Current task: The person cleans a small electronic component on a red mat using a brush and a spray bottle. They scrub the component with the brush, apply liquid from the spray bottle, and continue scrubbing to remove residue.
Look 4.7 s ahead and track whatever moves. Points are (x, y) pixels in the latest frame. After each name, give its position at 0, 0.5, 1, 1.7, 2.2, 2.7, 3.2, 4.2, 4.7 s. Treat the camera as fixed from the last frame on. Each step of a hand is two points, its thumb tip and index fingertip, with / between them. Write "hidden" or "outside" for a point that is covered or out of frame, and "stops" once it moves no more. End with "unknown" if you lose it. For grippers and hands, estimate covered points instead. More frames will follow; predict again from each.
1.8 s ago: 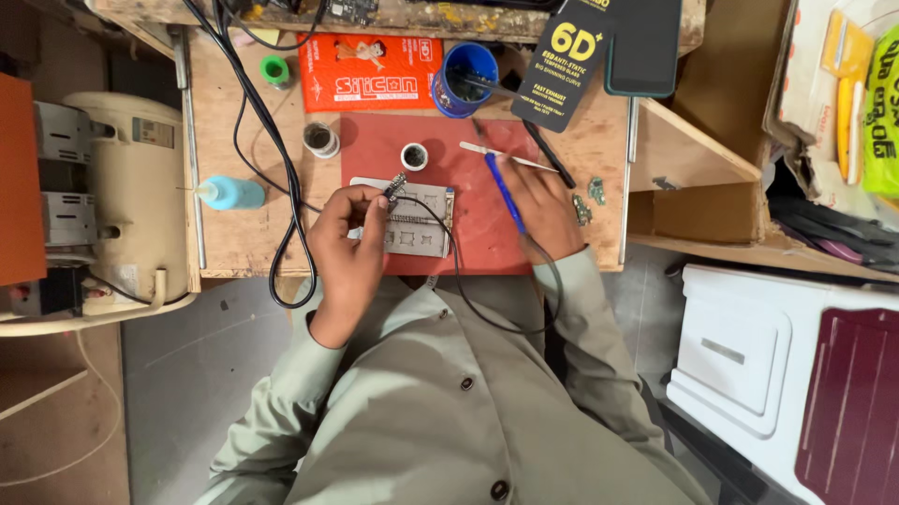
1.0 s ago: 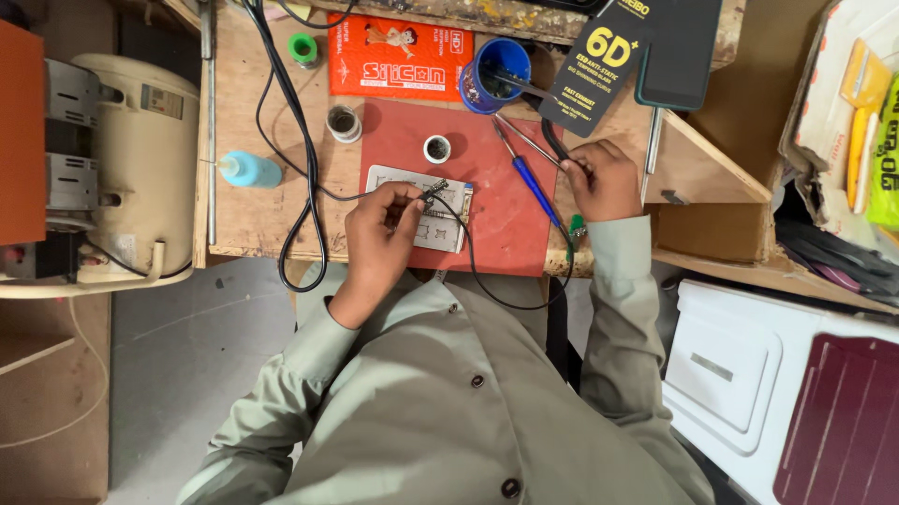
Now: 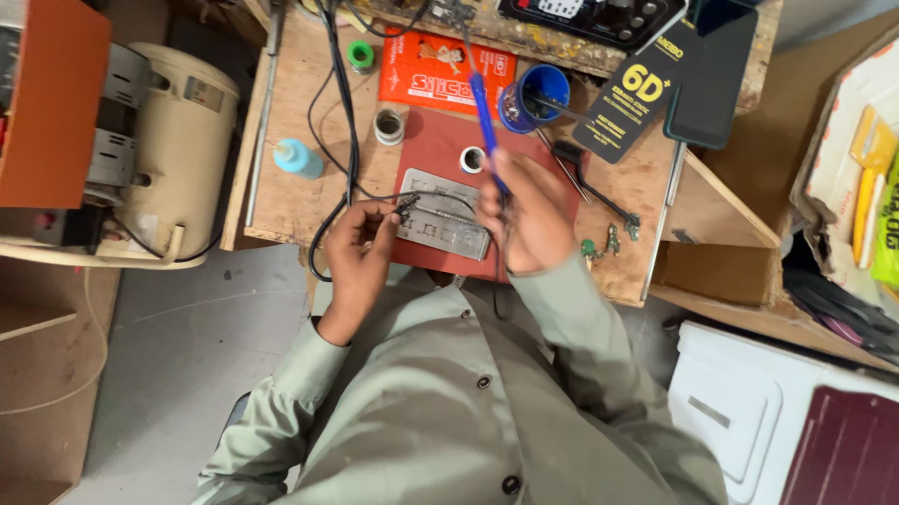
small circuit board: (406, 206) (398, 208) (354, 199) (470, 237) (472, 236) (473, 234) (465, 230) (530, 257) (528, 256)
black cleaning brush: (593, 189) (593, 189) (593, 189) (593, 189) (601, 190) (612, 226) (541, 231) (586, 251) (557, 282)
blue soldering iron: (482, 107) (437, 51) (412, 16) hidden hidden hidden hidden hidden hidden
left hand: (393, 216)/(391, 212) (386, 219)/(386, 213) (348, 213)/(343, 208) (477, 237)/(477, 234) (433, 217)/(434, 215) (462, 236)/(460, 229) (451, 232)/(450, 228) (520, 261)/(519, 255) (506, 285)/(515, 263)
right hand: (507, 164)/(496, 169) (447, 93)/(434, 108) outside/(403, 14) (548, 238)/(550, 243) (615, 209)/(622, 191) (621, 253)/(627, 235) (564, 259)/(555, 230) (589, 284)/(600, 248) (567, 319)/(566, 283)

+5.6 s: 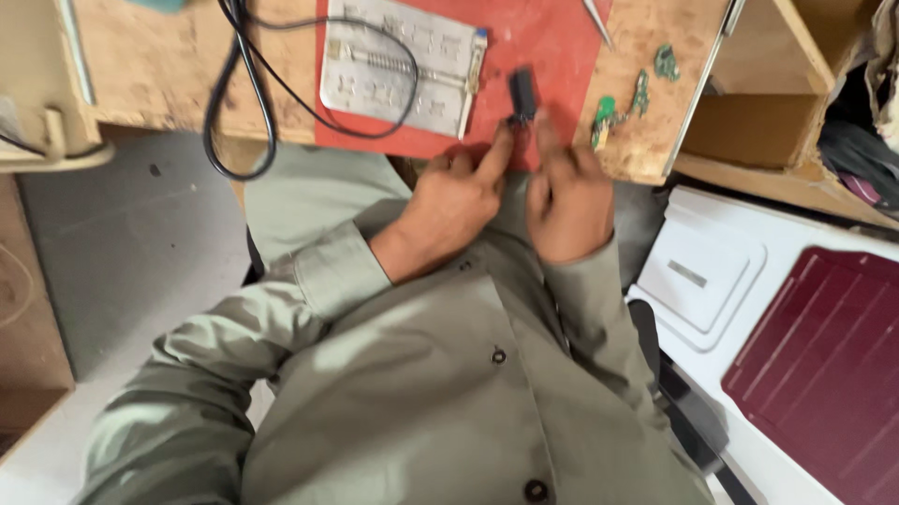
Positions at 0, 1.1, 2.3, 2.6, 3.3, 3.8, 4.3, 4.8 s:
black cleaning brush: (534, 119) (546, 156) (535, 124) (542, 121) (554, 157) (555, 118) (537, 157) (544, 120)
right hand: (548, 180)/(545, 119) (545, 211)/(549, 155) (539, 190)/(542, 137) (540, 191)/(543, 132) (549, 214)/(554, 151) (552, 177)/(558, 124) (538, 207)/(537, 157) (539, 186)/(547, 125)

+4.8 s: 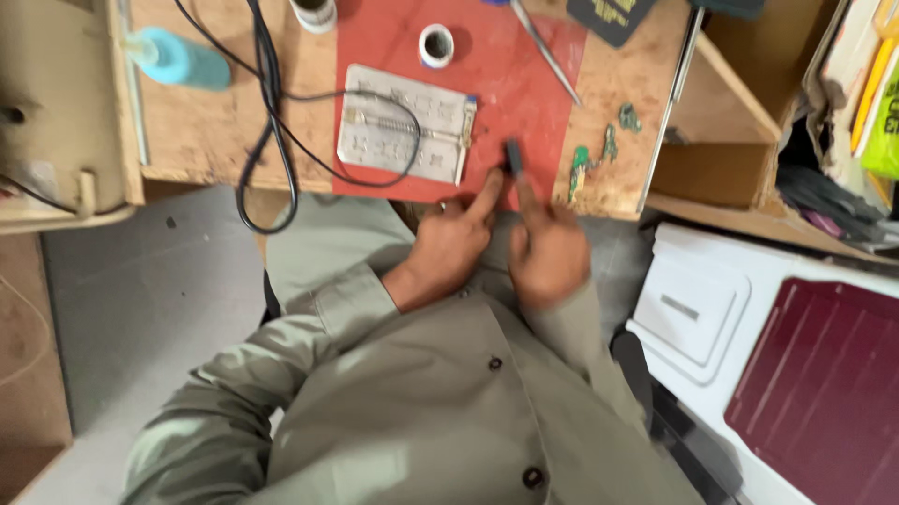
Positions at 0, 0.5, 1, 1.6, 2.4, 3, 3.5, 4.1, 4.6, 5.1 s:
small circuit board: (504, 167) (500, 173) (507, 164) (504, 171) (502, 187) (499, 169) (490, 172) stops
black cleaning brush: (520, 177) (515, 181) (526, 142) (611, 160) (579, 164) (563, 188) (511, 209) (498, 188) (500, 176) (498, 193)
left hand: (473, 232)/(483, 206) (472, 230)/(478, 202) (474, 221)/(479, 202) (469, 220)/(486, 184) (485, 209)/(486, 196) (475, 195)/(480, 179) (458, 221)/(478, 180) (454, 224)/(471, 177) (446, 227)/(470, 177) (445, 227)/(472, 172)
right hand: (522, 230)/(523, 180) (517, 224)/(518, 175) (531, 184)/(531, 140) (613, 199)/(612, 156) (588, 198)/(591, 156) (564, 220)/(574, 174) (513, 243)/(518, 201) (492, 220)/(499, 176) (497, 216)/(497, 185) (502, 213)/(501, 191)

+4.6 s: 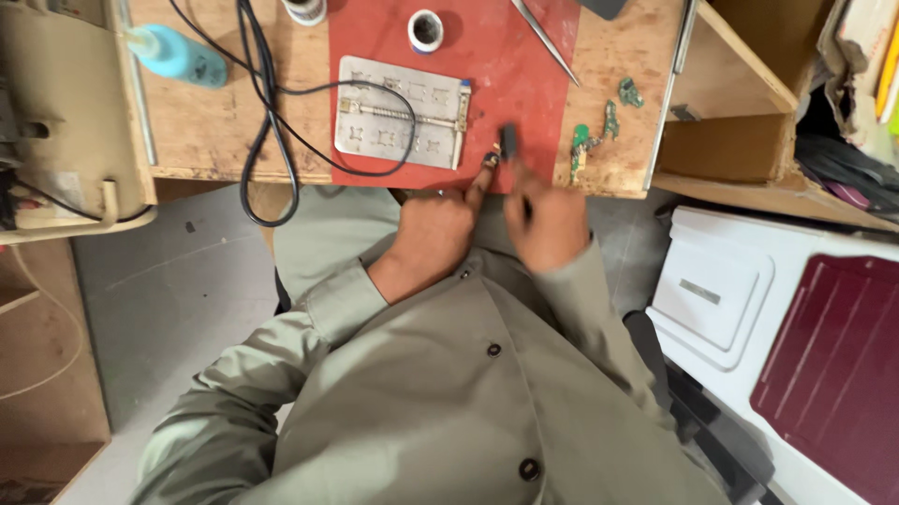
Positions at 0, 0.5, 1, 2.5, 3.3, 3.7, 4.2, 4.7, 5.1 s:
small circuit board: (493, 156) (497, 155) (495, 150) (491, 144) (492, 137) (493, 143) (496, 144) (505, 158) (513, 137)
black cleaning brush: (513, 161) (511, 179) (515, 134) (510, 146) (497, 169) (505, 162) (617, 121) (597, 163) (579, 166)
left hand: (460, 217)/(483, 165) (459, 216)/(485, 159) (457, 216)/(482, 159) (456, 220)/(477, 155) (457, 217)/(475, 153) (460, 218)/(477, 150) (474, 199)/(487, 155) (499, 192)/(496, 166) (500, 142)/(492, 132)
right hand: (511, 202)/(510, 171) (516, 199)/(514, 177) (515, 180)/(515, 143) (505, 176)/(505, 164) (498, 180)/(498, 175) (504, 180)/(499, 168) (608, 136)/(618, 111) (591, 174)/(604, 150) (572, 179)/(585, 149)

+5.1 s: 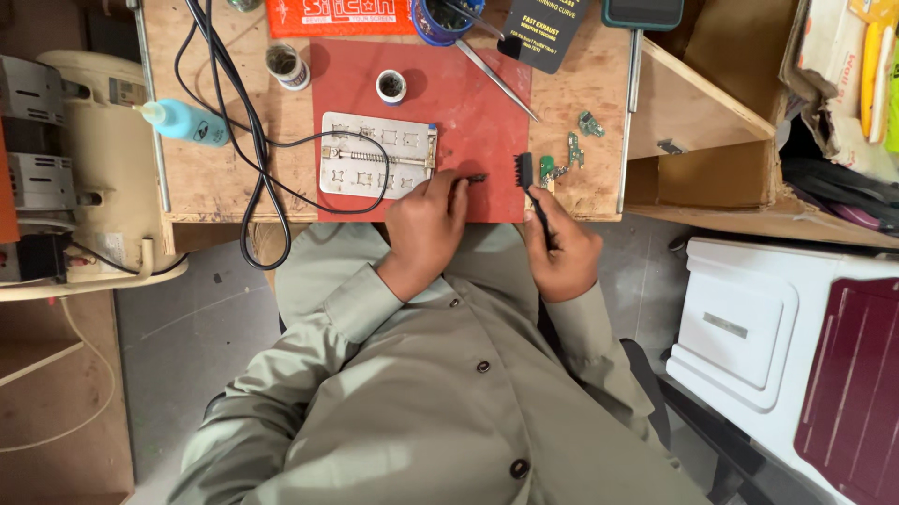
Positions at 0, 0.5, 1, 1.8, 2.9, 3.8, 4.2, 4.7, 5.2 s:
small circuit board: (473, 178) (463, 176) (460, 175) (454, 176) (458, 180) (460, 183) (464, 183) (458, 180) (465, 184)
black cleaning brush: (534, 201) (549, 185) (500, 171) (510, 170) (499, 196) (479, 191) (471, 188) (463, 159) (471, 184)
left hand: (462, 183)/(455, 175) (455, 213)/(457, 187) (454, 234)/(455, 189) (447, 227)/(448, 190) (455, 233)/(449, 196) (444, 233)/(450, 200) (448, 232)/(451, 208) (452, 242)/(455, 211) (456, 233)/(455, 201)
right hand: (529, 212)/(538, 185) (562, 209)/(560, 164) (491, 171)/(522, 184) (499, 170)/(526, 182) (494, 196)/(509, 208) (473, 197)/(477, 178) (468, 191)/(464, 178) (473, 178)/(471, 166) (477, 192)/(473, 179)

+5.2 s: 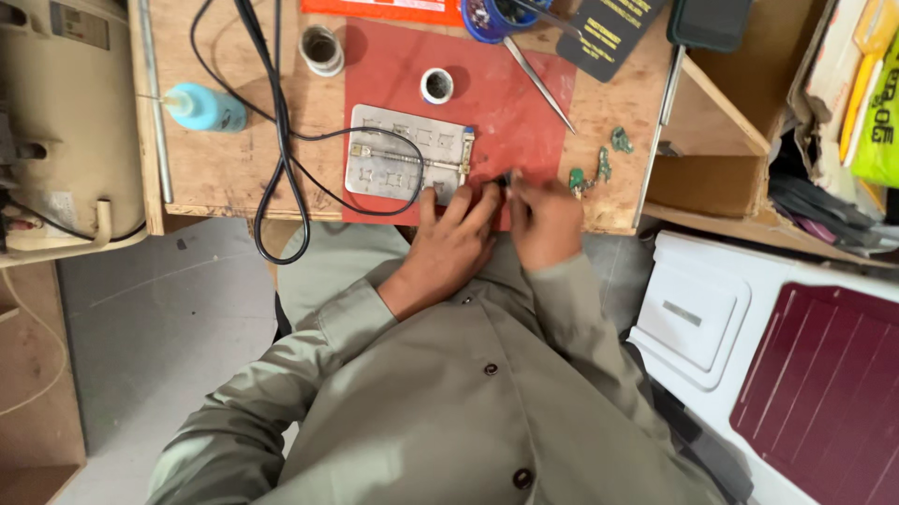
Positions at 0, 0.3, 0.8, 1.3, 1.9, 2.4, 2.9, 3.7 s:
black cleaning brush: (511, 182) (501, 182) (504, 155) (510, 188) (511, 178) (515, 183) (514, 151) (526, 123)
right hand: (517, 192)/(514, 178) (507, 191)/(505, 180) (510, 176)/(511, 172) (513, 191)/(514, 185) (515, 180)/(518, 168) (519, 190)/(522, 177) (513, 163)/(517, 163) (526, 141)/(530, 114)

